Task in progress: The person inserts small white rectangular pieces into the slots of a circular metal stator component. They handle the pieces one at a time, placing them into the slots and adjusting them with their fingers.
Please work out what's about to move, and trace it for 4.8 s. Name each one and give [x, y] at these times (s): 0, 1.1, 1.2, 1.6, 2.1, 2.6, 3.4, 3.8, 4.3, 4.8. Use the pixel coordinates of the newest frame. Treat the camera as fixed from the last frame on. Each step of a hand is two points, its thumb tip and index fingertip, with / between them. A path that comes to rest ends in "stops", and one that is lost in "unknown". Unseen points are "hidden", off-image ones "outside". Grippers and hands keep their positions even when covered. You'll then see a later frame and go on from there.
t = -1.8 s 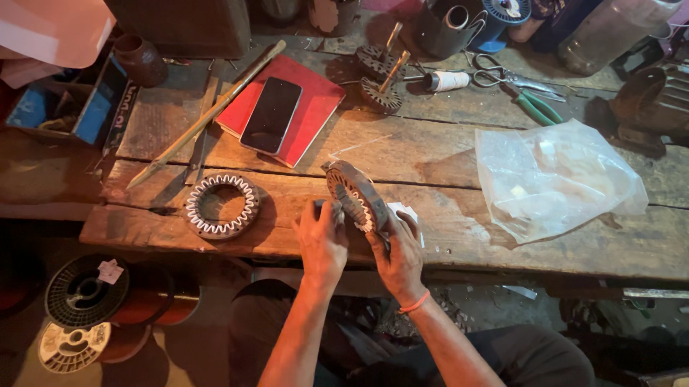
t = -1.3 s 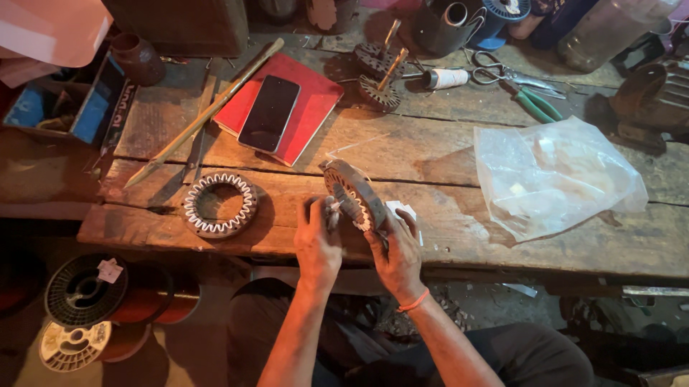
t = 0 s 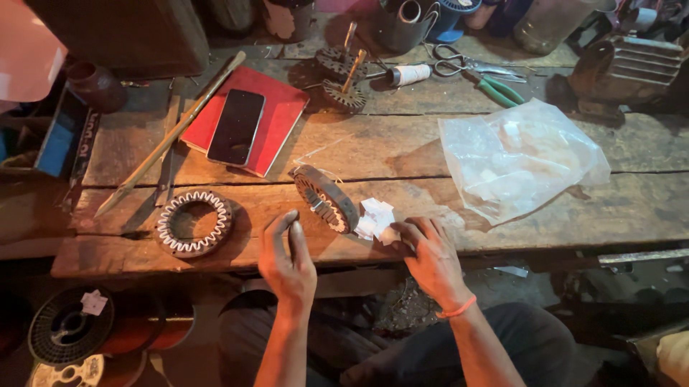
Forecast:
small white insulation piece: [389, 234] [398, 261] [395, 257] [405, 270] [386, 258] [375, 247] [309, 208] [309, 207] [305, 206] [311, 203]
left hand: [295, 222]/[291, 212] [393, 262]/[391, 252] [390, 261]/[386, 251] [395, 284]/[400, 265] [379, 268]/[381, 257] [365, 274]/[371, 246] [301, 211]/[293, 204] [302, 219]/[301, 206] [298, 211]/[294, 202] [303, 210]/[301, 202]
right hand: [396, 245]/[395, 225] [409, 254]/[393, 256] [406, 255]/[393, 254] [409, 258]/[399, 266] [397, 261]/[395, 254] [388, 253]/[386, 248] [341, 233]/[355, 202] stops

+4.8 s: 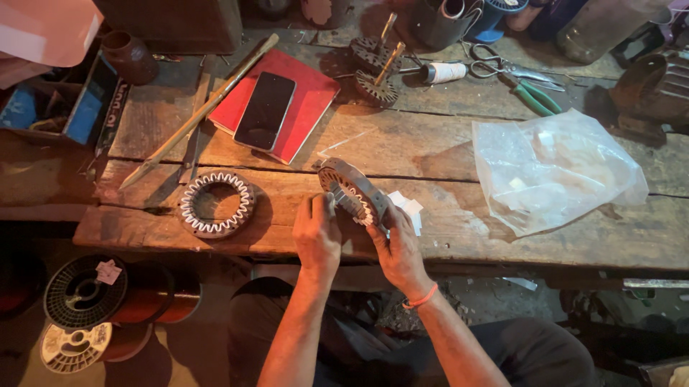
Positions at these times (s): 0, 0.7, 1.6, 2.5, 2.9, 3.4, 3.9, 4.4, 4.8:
small white insulation piece: hidden hidden [414, 218] [409, 249] [411, 259] [417, 262] [394, 269] [375, 244] [333, 206]
left hand: [329, 204]/[328, 196] [326, 204]/[323, 196] [317, 211]/[316, 204] [399, 257]/[400, 249] [396, 265]/[401, 252] [412, 266]/[424, 248] [388, 276]/[389, 257] [367, 251]/[365, 240] [335, 216]/[330, 207]
right hand: [369, 227]/[384, 196] [425, 227]/[414, 202] [428, 216]/[419, 200] [421, 254]/[418, 245] [421, 260]/[420, 253] [422, 259]/[418, 254] [404, 270]/[407, 260] [391, 252]/[397, 235] [373, 223]/[386, 200]

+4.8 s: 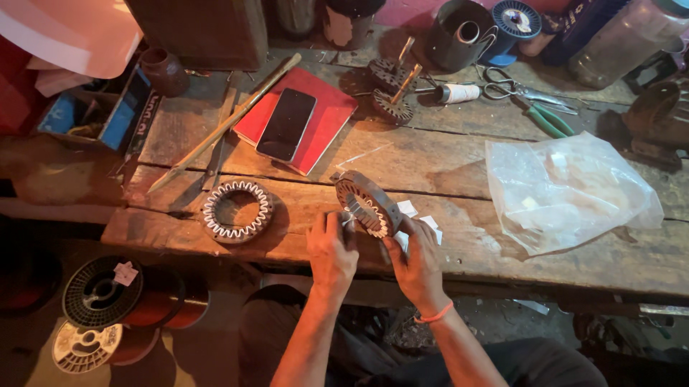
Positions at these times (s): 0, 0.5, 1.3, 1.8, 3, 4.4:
small white insulation piece: [348, 219] [349, 213] [354, 210] [358, 210] hidden hidden
small white insulation piece: hidden hidden hidden hidden [446, 236] [398, 254]
left hand: [349, 230]/[345, 220] [354, 227]/[346, 221] [347, 235]/[351, 206] [361, 242]/[356, 205] [373, 258]/[377, 245] [393, 259]/[392, 250]
right hand: [386, 238]/[400, 215] [382, 239]/[397, 216] [385, 240]/[397, 215] [386, 242]/[392, 223] [454, 239]/[452, 231] [412, 256]/[406, 252]

